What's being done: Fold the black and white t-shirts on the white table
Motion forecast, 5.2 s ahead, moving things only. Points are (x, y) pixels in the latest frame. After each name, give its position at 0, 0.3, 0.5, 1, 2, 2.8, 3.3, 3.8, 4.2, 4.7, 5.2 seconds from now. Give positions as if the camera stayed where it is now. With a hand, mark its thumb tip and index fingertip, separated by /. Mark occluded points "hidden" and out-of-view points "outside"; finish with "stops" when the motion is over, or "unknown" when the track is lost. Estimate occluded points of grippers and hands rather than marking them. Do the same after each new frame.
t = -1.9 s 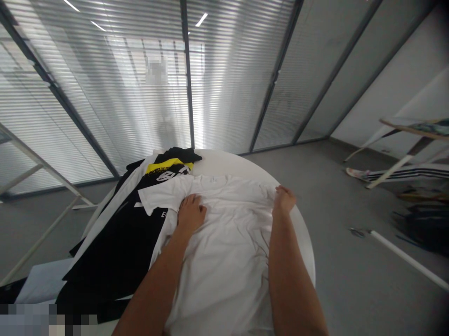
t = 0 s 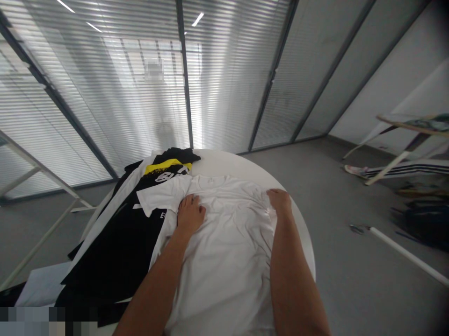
white t-shirt: (222, 241) (223, 241) (224, 241) (223, 241) (207, 240) (205, 240) (204, 241) (204, 242) (209, 241) (205, 240) (205, 242)
left hand: (201, 207)/(199, 197) (201, 207)/(199, 197) (201, 207)/(199, 197) (201, 207)/(199, 198) (147, 195)/(138, 197) (141, 189)/(141, 187) (147, 182)/(148, 183) (155, 168)/(155, 167) (191, 182)/(192, 182) (188, 191)/(190, 184) (190, 190)/(191, 178)

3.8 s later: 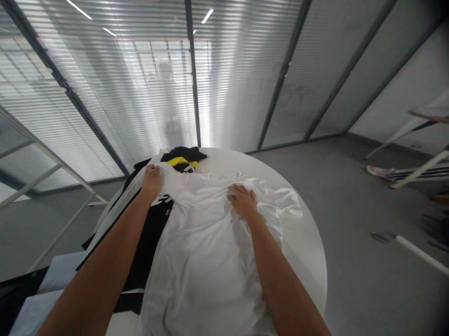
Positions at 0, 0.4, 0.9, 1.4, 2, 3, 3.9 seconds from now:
white t-shirt: (208, 241) (213, 241) (209, 239) (209, 240) (218, 240) (211, 240) (214, 240)
left hand: (161, 166)/(162, 165) (196, 180)/(197, 180) (193, 190)/(196, 182) (195, 188)/(197, 176) (193, 209)/(198, 192) (184, 200)/(187, 193) (184, 197)/(187, 196)
right hand: (231, 196)/(230, 187) (231, 195)/(229, 187) (226, 193)/(223, 185) (217, 199)/(213, 194) (236, 195)/(231, 190) stops

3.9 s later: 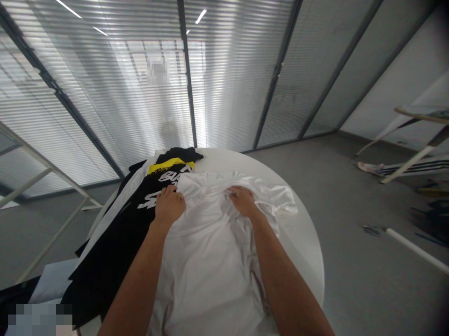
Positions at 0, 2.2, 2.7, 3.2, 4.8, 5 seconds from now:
white t-shirt: (213, 241) (226, 240) (227, 241) (227, 241) (224, 241) (223, 242)
left hand: (181, 199)/(184, 198) (199, 206)/(201, 196) stops
right hand: (232, 194)/(227, 189) (284, 194)/(293, 192) unknown

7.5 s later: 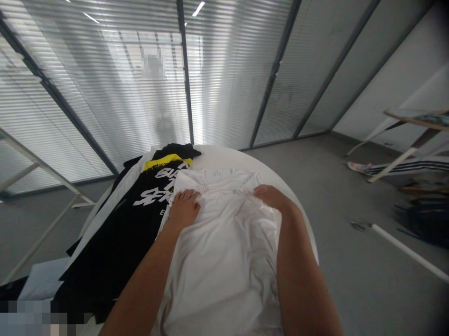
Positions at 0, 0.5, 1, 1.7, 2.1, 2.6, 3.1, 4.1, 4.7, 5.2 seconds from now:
white t-shirt: (222, 239) (220, 239) (221, 238) (220, 238) (220, 237) (217, 239) (210, 243) (208, 245) (210, 246) (206, 242)
left hand: (197, 203)/(200, 193) (197, 203)/(200, 193) (197, 203)/(199, 193) (196, 203)/(200, 193) (197, 203)/(199, 193) (199, 196)/(203, 188) (197, 189)/(205, 184) (199, 208)/(203, 190) (202, 196)/(204, 189) unknown

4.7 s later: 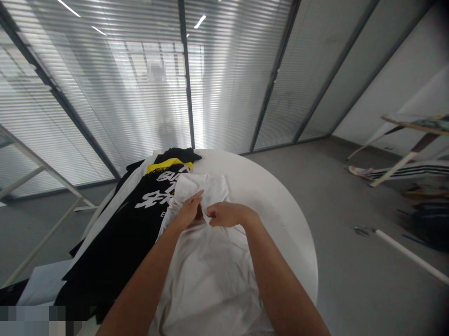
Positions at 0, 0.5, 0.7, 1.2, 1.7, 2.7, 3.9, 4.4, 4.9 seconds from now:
white t-shirt: (209, 248) (205, 244) (196, 244) (196, 246) (194, 242) (197, 241) (218, 242) (221, 231) (215, 236)
right hand: (214, 223)/(214, 224) (208, 202)/(208, 203) (194, 205)/(195, 204) (188, 219)/(188, 219) (191, 213)/(188, 210) (209, 201)/(209, 192) (228, 207)/(225, 195) (228, 199)/(226, 190) (228, 228)/(228, 211)

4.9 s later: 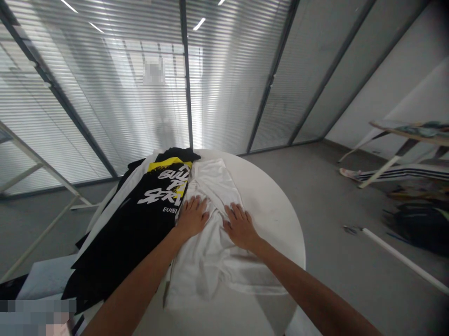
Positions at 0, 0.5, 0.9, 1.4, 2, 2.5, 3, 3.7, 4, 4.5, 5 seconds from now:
white t-shirt: (215, 230) (219, 208) (222, 210) (218, 213) (221, 214) (217, 212) (213, 211) (212, 212) (211, 214) (208, 214) (209, 211)
left hand: (207, 214)/(208, 199) (210, 191)/(209, 183) (211, 196)/(211, 187) (208, 220)/(212, 209) (206, 220)/(208, 206) (208, 230)/(216, 214) (203, 218)/(210, 208) (204, 214)/(205, 203) (206, 222)/(211, 214) (199, 216)/(198, 202) unknown
right hand: (226, 222)/(226, 207) (231, 201)/(233, 189) (232, 204)/(237, 193) (229, 209)/(232, 200) (240, 208)/(241, 205) (230, 203)/(228, 202) (212, 218)/(207, 216) (219, 232)/(217, 233) (217, 245)/(208, 241) (221, 231)/(216, 226) (223, 217)/(218, 206)

